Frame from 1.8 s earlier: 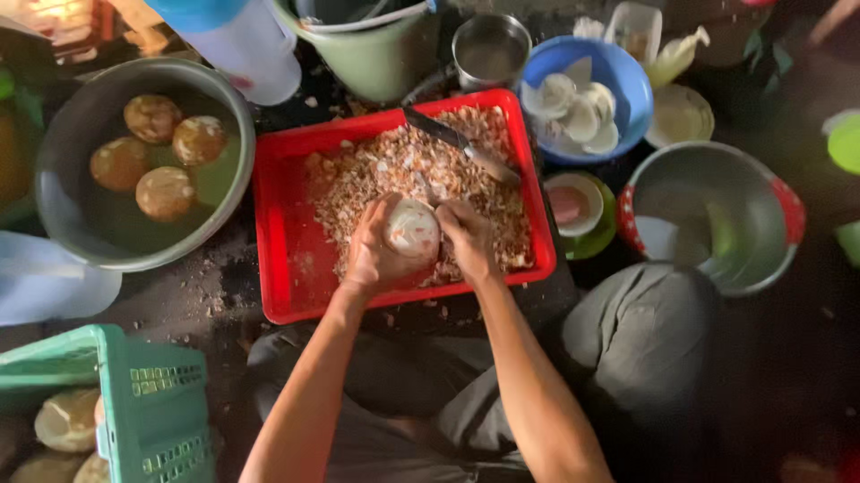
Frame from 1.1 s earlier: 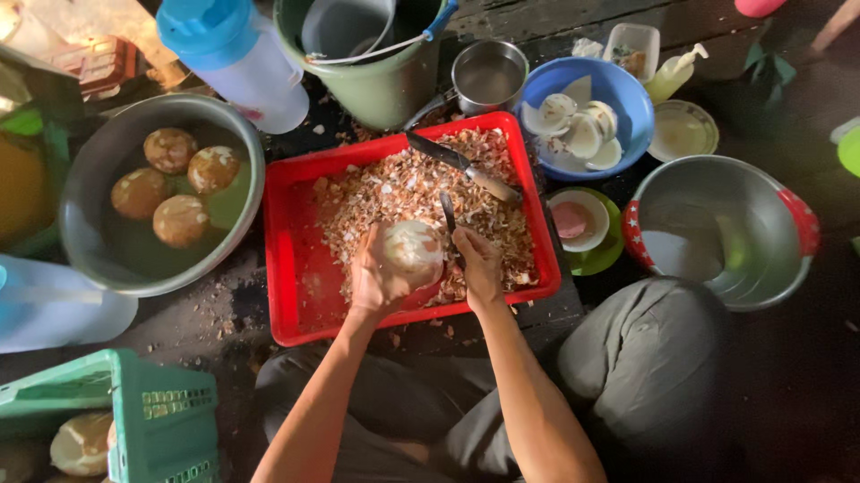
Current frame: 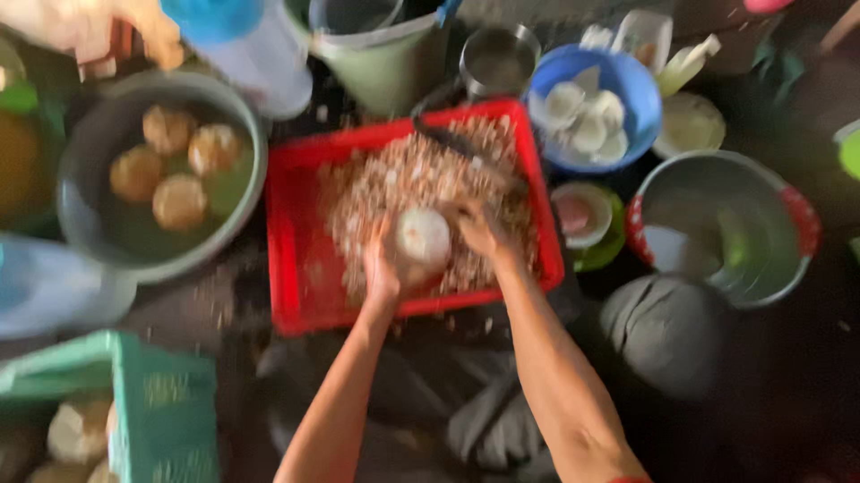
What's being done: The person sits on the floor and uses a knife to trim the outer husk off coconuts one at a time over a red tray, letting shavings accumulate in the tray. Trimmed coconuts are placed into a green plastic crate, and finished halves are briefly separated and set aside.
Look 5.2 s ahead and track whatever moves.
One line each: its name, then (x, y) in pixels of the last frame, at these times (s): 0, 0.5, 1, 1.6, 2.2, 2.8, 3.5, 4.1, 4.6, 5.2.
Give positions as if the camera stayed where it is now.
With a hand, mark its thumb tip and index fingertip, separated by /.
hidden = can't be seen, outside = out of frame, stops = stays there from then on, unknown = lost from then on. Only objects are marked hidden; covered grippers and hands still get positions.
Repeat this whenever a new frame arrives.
small paring knife: hidden (441, 216) (442, 199) (440, 205) (439, 211) (467, 203) (410, 214) (418, 192) (432, 199) (445, 208)
left hand: (430, 235)/(405, 200) (439, 259)/(406, 203) (436, 254)/(400, 214) (427, 235)/(396, 206) (428, 260)/(400, 226) (441, 262)/(407, 201) (437, 258)/(416, 218) (440, 260)/(409, 219) (435, 263)/(404, 218) (436, 272)/(394, 204)
right hand: (434, 207)/(429, 205) (447, 206)/(442, 203) (457, 213)/(452, 208) (434, 225)/(430, 219) (447, 231)/(444, 222) (475, 216)/(466, 210) (431, 226)/(429, 223) (430, 217)/(423, 216) (429, 240)/(431, 233) (458, 226)/(451, 231)

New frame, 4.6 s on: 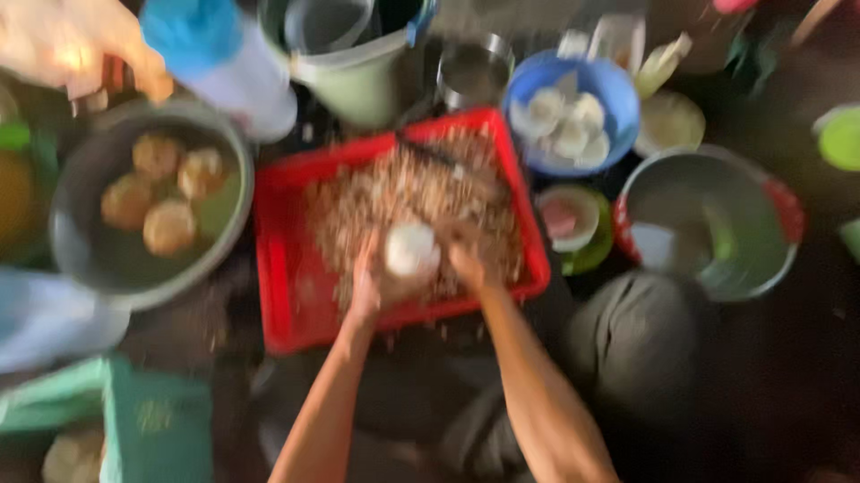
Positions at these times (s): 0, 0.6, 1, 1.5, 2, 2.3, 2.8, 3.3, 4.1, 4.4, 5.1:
small paring knife: (422, 206) (436, 213) (433, 209) (387, 237) (404, 225) (414, 224) (429, 223) (402, 201) (424, 208) (414, 221) (439, 221)
left hand: (429, 268)/(396, 226) (430, 277)/(384, 212) (427, 260)/(396, 224) (433, 254)/(410, 229) (441, 261)/(399, 210) (439, 257)/(389, 207) (430, 269)/(389, 209) (431, 251)/(396, 216) (433, 253)/(384, 220) (432, 259)/(383, 213) (436, 262)/(390, 215)
right hand: (421, 246)/(423, 239) (450, 231)/(444, 236) (448, 228)/(440, 226) (412, 243)/(413, 232) (427, 239)/(431, 233) (443, 237)/(447, 239) (430, 240)/(428, 239) (418, 219)/(418, 215) (429, 228)/(427, 240) (432, 240)/(432, 228) (449, 227)/(441, 223)

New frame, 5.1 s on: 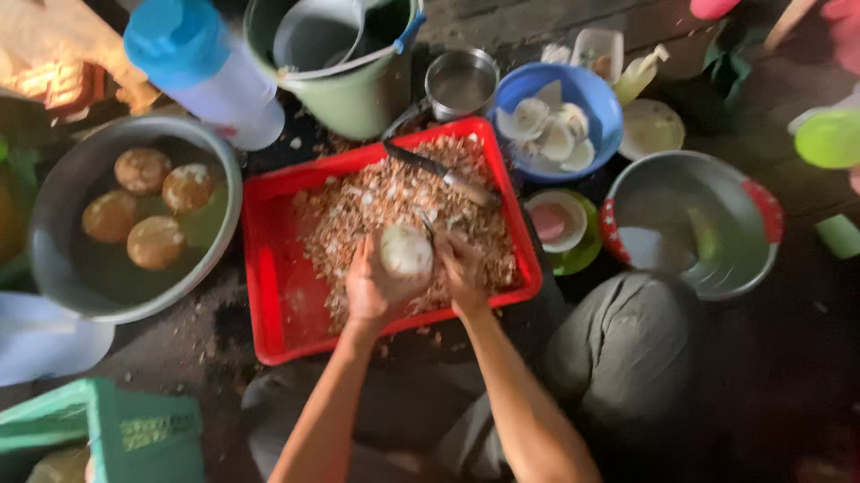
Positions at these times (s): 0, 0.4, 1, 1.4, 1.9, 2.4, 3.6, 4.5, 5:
peeled white coconut: (404, 252) (406, 254) (403, 253) (401, 255) (404, 245) (408, 252) (403, 251) (405, 253) (385, 258)
small paring knife: (429, 228) (439, 221) (396, 214) (406, 213) (420, 213) (420, 217) (400, 208) (419, 202) (434, 200)
right hand: (439, 234)/(431, 230) (450, 233)/(442, 231) (404, 229)/(404, 229) (416, 244)/(419, 229) (432, 234)/(432, 225) (423, 231)/(430, 247) (412, 221)/(407, 224) (430, 223)/(423, 225) (442, 219)/(438, 215)

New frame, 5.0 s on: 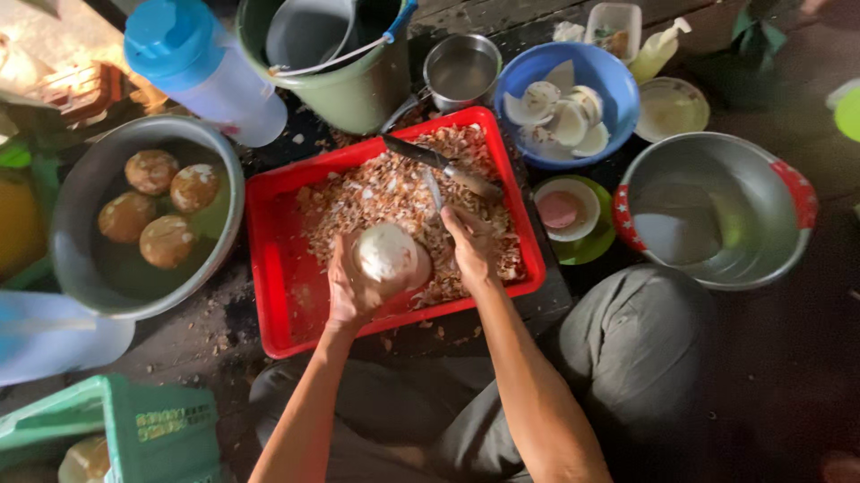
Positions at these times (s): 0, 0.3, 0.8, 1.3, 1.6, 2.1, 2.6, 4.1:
peeled white coconut: (388, 256) (400, 259) (395, 246) (410, 249) (399, 257) (407, 256) (410, 254) (410, 276)
small paring knife: (437, 196) (436, 199) (434, 218) (431, 237) stops
large wooden-handled knife: (442, 164) (442, 164) (442, 164) (442, 164) (450, 165) (451, 162) (450, 178) (433, 285)
left hand: (414, 273)/(374, 228) (417, 286)/(376, 224) (419, 259)/(380, 232) (428, 265)/(389, 216) (424, 275)/(386, 233) (431, 282)/(390, 220) (414, 291)/(390, 216) (433, 194)/(400, 143)
right hand: (448, 214)/(444, 209) (451, 208)/(446, 205) (415, 234)/(418, 235) (452, 201)/(441, 194) (478, 197)/(475, 168) (481, 186)/(486, 176) (478, 215)/(475, 222) (458, 325)/(456, 291)

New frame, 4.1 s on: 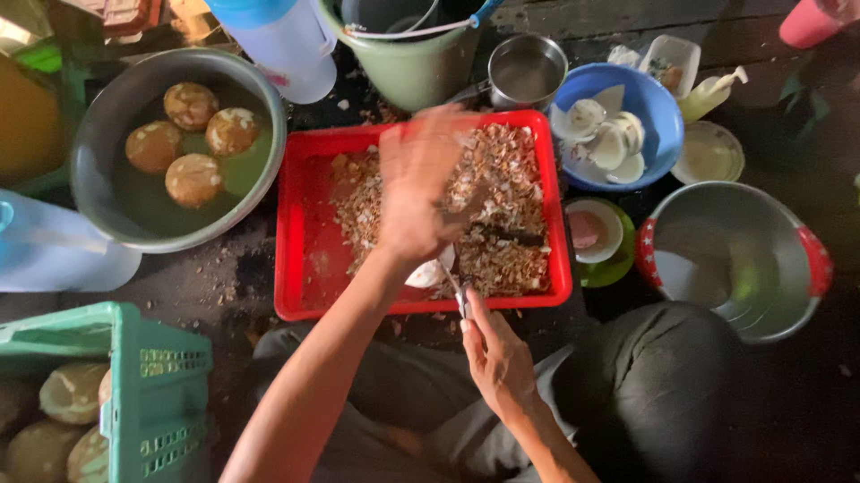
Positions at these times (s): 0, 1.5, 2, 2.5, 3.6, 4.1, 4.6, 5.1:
peeled white coconut: (429, 266) (425, 242) (429, 246) (442, 246) (442, 253) (430, 263) (551, 208) (563, 171)
large wooden-handled knife: (454, 279) (502, 236) (481, 210) stops
left hand: (474, 190)/(454, 132) (413, 236)/(396, 217) (432, 245)/(408, 206) (397, 253)/(396, 228) (442, 243)/(430, 213) (419, 259)/(423, 246) (401, 235)/(398, 227) (395, 174)/(357, 124)
right hand: (466, 324)/(471, 290) (536, 287)/(529, 259) (451, 283)/(445, 213) (481, 226)/(475, 201) (438, 238)/(451, 214) (436, 248)/(438, 227) (546, 187)/(530, 181) (562, 175)/(557, 160)

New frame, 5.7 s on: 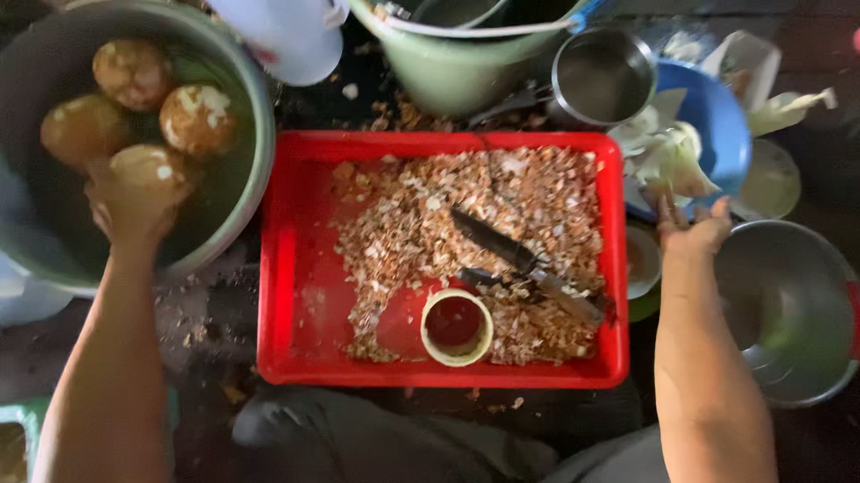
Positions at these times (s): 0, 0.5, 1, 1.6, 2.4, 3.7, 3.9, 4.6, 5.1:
small paring knife: (490, 279) (490, 279) (490, 279) (490, 279) (490, 279) (488, 255) (447, 288) (418, 277) (428, 283)
large wooden-handled knife: (528, 264) (528, 264) (528, 264) (528, 264) (515, 231) (538, 203) stops
brown-skinned coconut: (145, 180) (155, 159) (334, 223) (439, 295) (379, 295) (421, 289) (421, 291) (429, 303) (425, 303)
small cream plastic cup: (457, 327) (457, 327) (457, 327) (431, 334) (398, 343) hidden hidden hidden hidden
left hand: (194, 179)/(119, 155) (143, 137)/(115, 136) (280, 195)/(329, 169) (453, 298)/(405, 233) (398, 308)/(355, 240) (444, 313)/(399, 231) (442, 308)/(398, 233) (454, 316)/(403, 246) (454, 320)/(400, 247)
right hand: (735, 189)/(703, 181) (761, 146)/(738, 138) (514, 249)/(520, 184) (433, 335)/(450, 242) (534, 250)/(539, 218) (503, 262)/(501, 233) (462, 291)/(462, 254) (428, 265)/(429, 264) (439, 278)/(443, 272)

